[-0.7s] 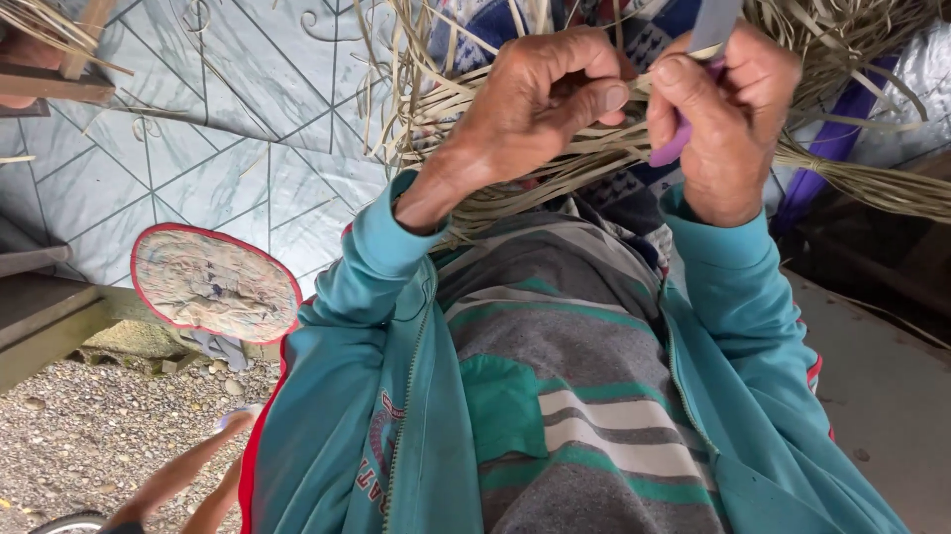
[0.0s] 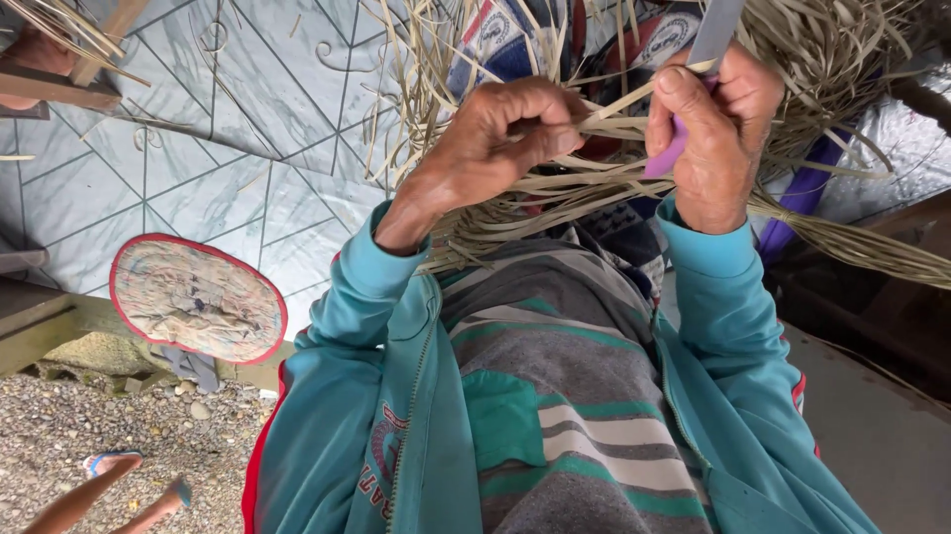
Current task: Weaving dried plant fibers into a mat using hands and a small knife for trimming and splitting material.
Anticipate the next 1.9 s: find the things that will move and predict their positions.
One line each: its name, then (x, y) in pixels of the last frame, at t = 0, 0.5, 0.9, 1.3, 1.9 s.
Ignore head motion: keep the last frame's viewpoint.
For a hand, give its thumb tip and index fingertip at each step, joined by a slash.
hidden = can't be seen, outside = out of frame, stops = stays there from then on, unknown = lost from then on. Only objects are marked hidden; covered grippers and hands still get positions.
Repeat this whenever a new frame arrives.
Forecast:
small knife with purple handle: (695, 83) (802, 47) (902, 51) (682, 83) (586, 64)
long dried plant fiber strip: (624, 101) (630, 75) (626, 26) outside (557, 74)
left hand: (574, 142)/(568, 144) (478, 163)/(478, 156) (388, 82)/(394, 74) (425, 23)/(433, 13) (535, 82)/(550, 86)
right hand: (665, 76)/(662, 84) (790, 24)/(790, 41) outside (678, 92)/(678, 95) (583, 54)/(587, 101)

